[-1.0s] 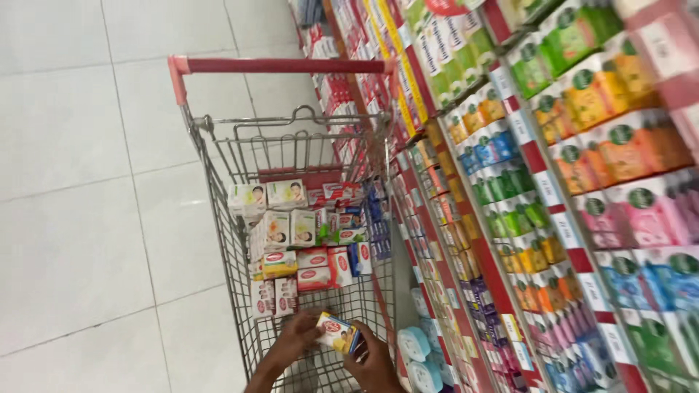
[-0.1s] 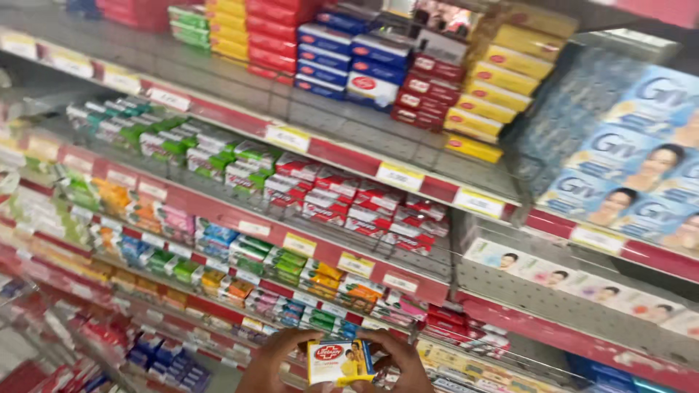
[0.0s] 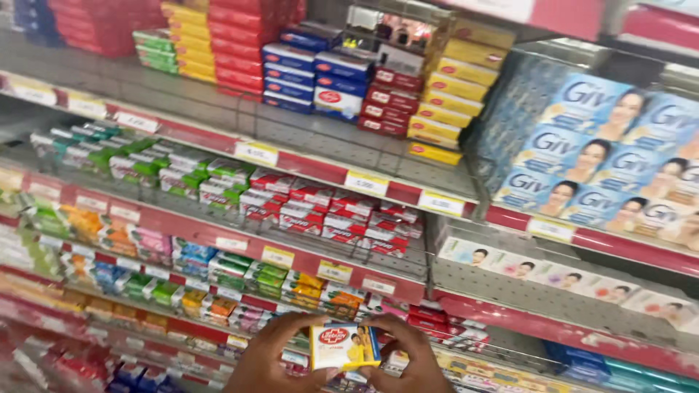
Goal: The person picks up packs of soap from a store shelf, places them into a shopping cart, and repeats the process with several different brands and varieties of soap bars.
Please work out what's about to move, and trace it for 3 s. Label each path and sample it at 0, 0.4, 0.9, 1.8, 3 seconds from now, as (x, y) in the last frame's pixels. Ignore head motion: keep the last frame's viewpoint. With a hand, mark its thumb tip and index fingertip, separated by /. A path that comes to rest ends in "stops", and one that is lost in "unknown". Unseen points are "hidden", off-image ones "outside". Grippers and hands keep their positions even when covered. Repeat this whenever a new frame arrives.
yellow and white Lifebuoy soap pack: (344, 346) (447, 180) (436, 118) (439, 134) (434, 136)
left hand: (329, 373)/(325, 319) (426, 204)/(426, 148) (428, 134)/(422, 115) (423, 146)/(417, 138) (420, 139)/(414, 119)
right hand: (361, 368)/(363, 323) (455, 215)/(474, 168) (443, 140)/(455, 113) (462, 152)/(454, 130) (443, 152)/(453, 139)

